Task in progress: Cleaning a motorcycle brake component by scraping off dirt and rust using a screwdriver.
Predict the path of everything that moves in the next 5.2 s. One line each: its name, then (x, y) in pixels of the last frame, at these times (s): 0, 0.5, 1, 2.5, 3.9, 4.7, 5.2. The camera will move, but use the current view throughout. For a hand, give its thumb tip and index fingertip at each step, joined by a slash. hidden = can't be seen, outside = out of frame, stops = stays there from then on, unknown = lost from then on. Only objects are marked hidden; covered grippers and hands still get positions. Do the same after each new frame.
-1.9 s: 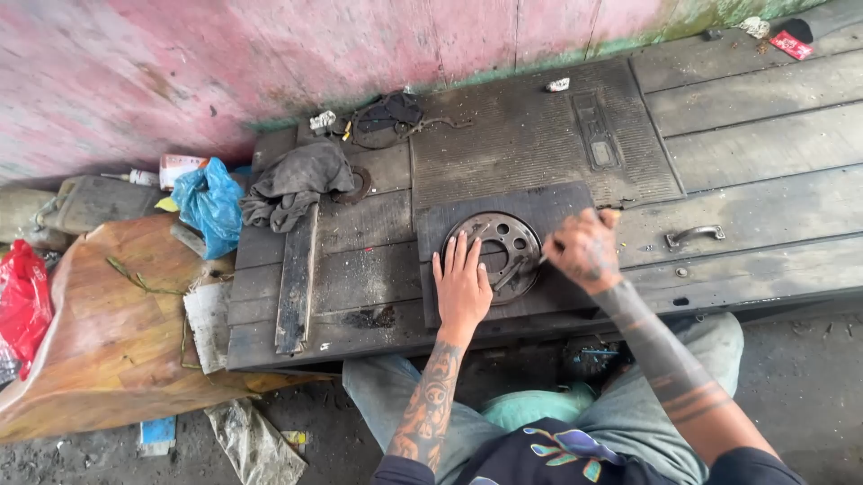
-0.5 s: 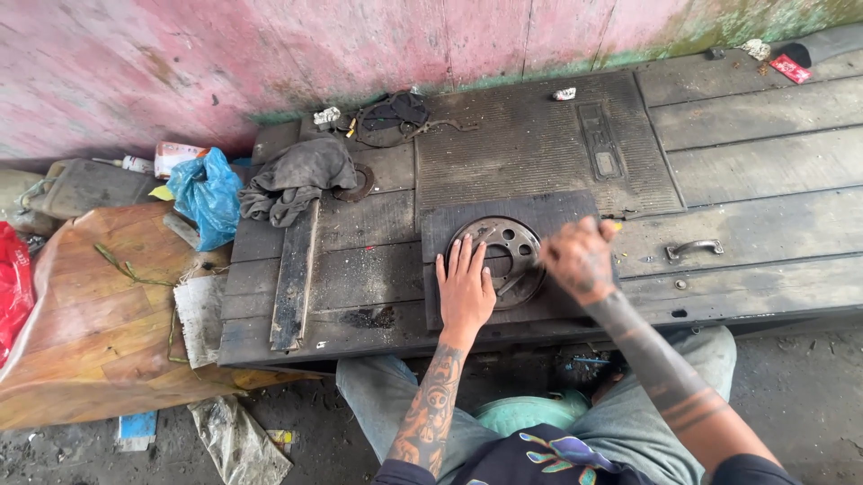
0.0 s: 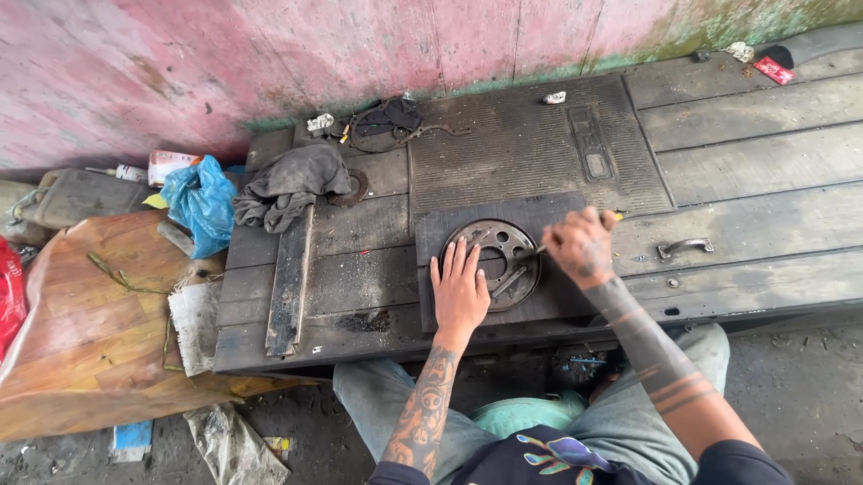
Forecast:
small yellow-handled wire brush: (554, 245) (527, 262) (524, 266) (556, 259) (548, 275) (566, 271) (564, 267)
left hand: (481, 274)/(478, 247) (482, 276)/(470, 240) (482, 276)/(459, 238) (482, 276)/(462, 242) (483, 275)/(464, 243) (479, 282)/(468, 256) (480, 278)/(467, 256)
right hand: (548, 228)/(558, 240) (520, 250)/(533, 259) (517, 255)/(531, 262) (556, 241)/(571, 253) (541, 266)/(553, 273) (558, 259)/(572, 264) (554, 253)/(571, 262)

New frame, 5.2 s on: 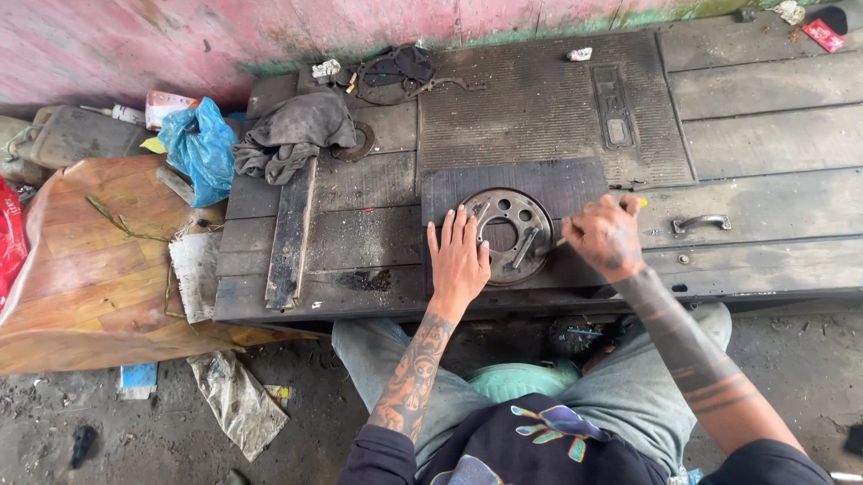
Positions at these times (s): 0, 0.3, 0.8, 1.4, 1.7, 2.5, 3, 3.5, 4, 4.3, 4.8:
left hand: (485, 243)/(474, 220) (484, 243)/(474, 220) (486, 244)/(472, 220) (488, 243)/(473, 212) (489, 242)/(477, 210) (492, 246)/(475, 220) (493, 245)/(479, 212) (495, 245)/(478, 211) (499, 246)/(472, 214) stops
right hand: (565, 222)/(581, 233) (564, 233)/(574, 237) (567, 221)/(583, 234) (569, 219)/(582, 227) (562, 226)/(576, 239) (574, 213)/(590, 227) (561, 230)/(575, 241) (552, 237)/(563, 248) (556, 235)/(567, 243) (552, 239)/(567, 249) (578, 217)/(581, 227)

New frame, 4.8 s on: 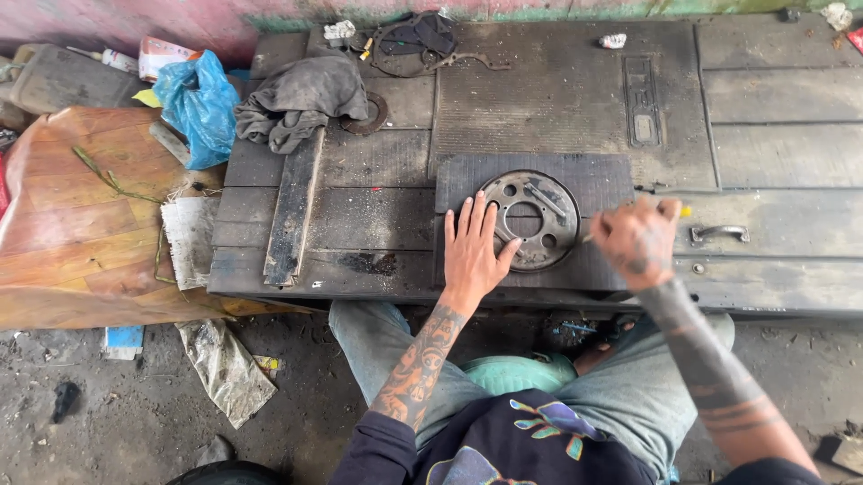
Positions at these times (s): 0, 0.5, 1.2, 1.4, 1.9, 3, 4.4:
small yellow-handled wire brush: (607, 234) (604, 235) (596, 247) (609, 234) (589, 250) (602, 232) (595, 239)
left hand: (521, 242)/(494, 206) (524, 248)/(490, 220) (525, 245)/(495, 217) (524, 246)/(494, 221) (526, 249)/(490, 232) (512, 268)/(484, 238) (510, 279)/(490, 247)
right hand: (602, 217)/(604, 227) (598, 217)/(613, 231) (582, 235)/(593, 249) (606, 218)/(620, 238) (573, 237)/(587, 254) (592, 219)/(609, 234) (597, 222)/(599, 243)

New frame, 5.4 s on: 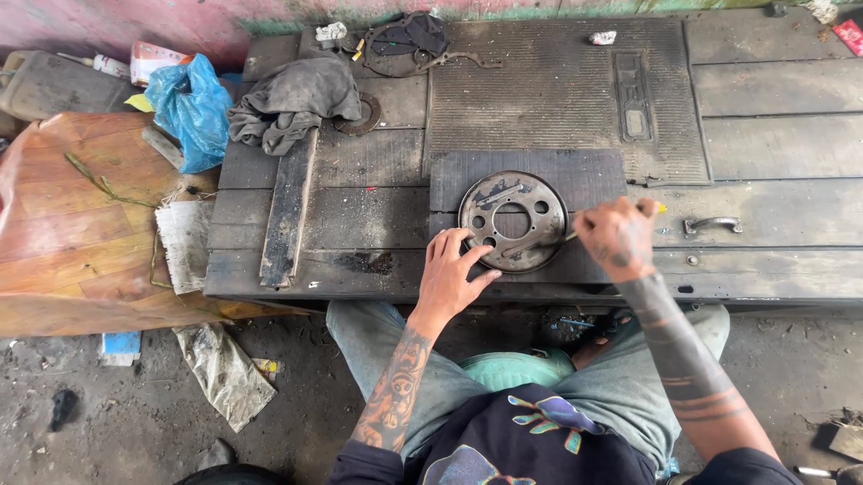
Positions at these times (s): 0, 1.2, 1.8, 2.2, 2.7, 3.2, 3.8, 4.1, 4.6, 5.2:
small yellow-handled wire brush: (589, 230) (529, 280) (565, 261) (558, 267) (545, 273) (539, 274) (538, 272) (546, 272) (540, 276) (557, 270)
right hand: (587, 212)/(595, 228) (532, 295)/(523, 266) (567, 275)/(557, 246) (551, 278)/(553, 253) (543, 291)/(531, 262) (544, 305)/(530, 262) (549, 298)/(538, 256) (545, 305)/(537, 259) (545, 303)/(534, 260) (560, 299)/(550, 258)

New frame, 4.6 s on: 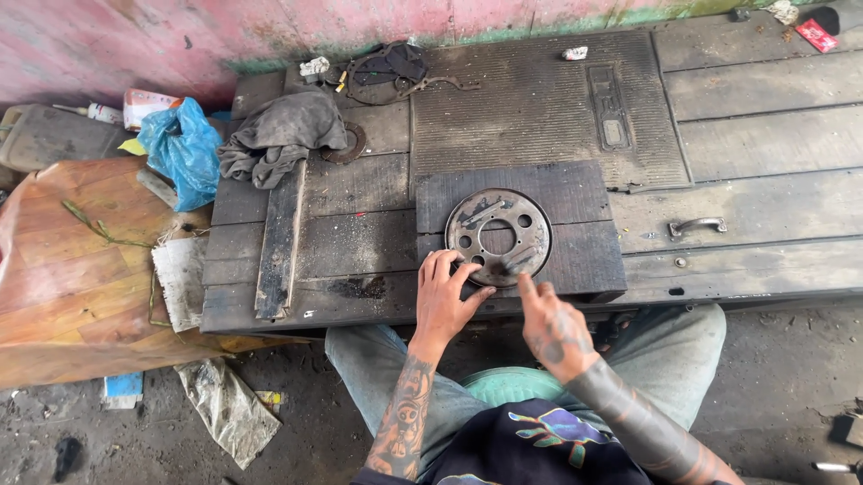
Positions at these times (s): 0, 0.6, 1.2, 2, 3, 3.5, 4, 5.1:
small yellow-handled wire brush: (530, 291) (546, 284) (543, 288) (548, 284) (552, 280) (557, 276) (564, 272) (551, 279)
right hand: (537, 318)/(523, 275) (552, 313)/(538, 273) (551, 315)/(534, 278) (552, 311)/(537, 274) (557, 295)/(548, 273) (559, 282)/(554, 268) (560, 278)/(556, 267) (551, 297)/(540, 275)

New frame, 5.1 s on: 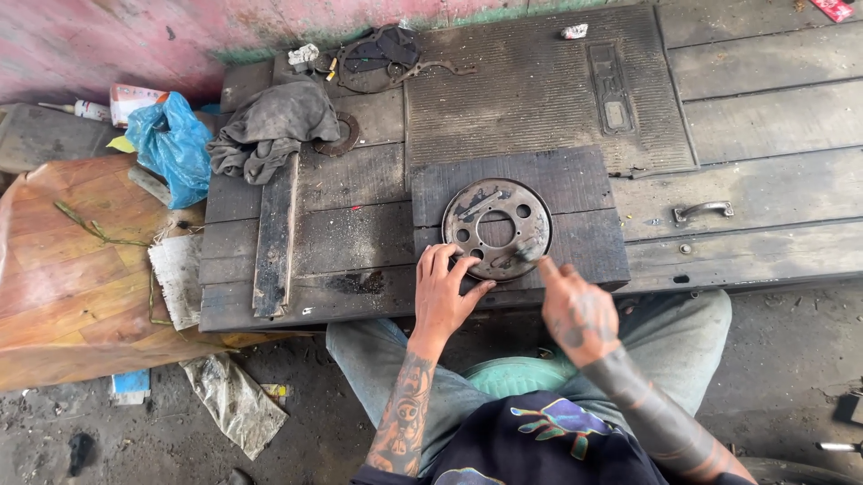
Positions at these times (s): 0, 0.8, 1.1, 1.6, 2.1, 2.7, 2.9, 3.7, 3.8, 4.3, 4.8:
small yellow-handled wire brush: (553, 272) (554, 270) (541, 276) (544, 277) (551, 251) (518, 268) (525, 262) (576, 254) (572, 254) (571, 253) (574, 234)
right hand: (553, 290)/(541, 268) (554, 282)/(544, 265) (544, 288)/(533, 270) (544, 289)/(542, 280) (555, 264)/(546, 252) (520, 284)/(514, 273) (531, 270)/(519, 260) (580, 265)/(577, 251) (578, 266)/(567, 253) (576, 276)/(569, 262) (573, 250)/(569, 239)

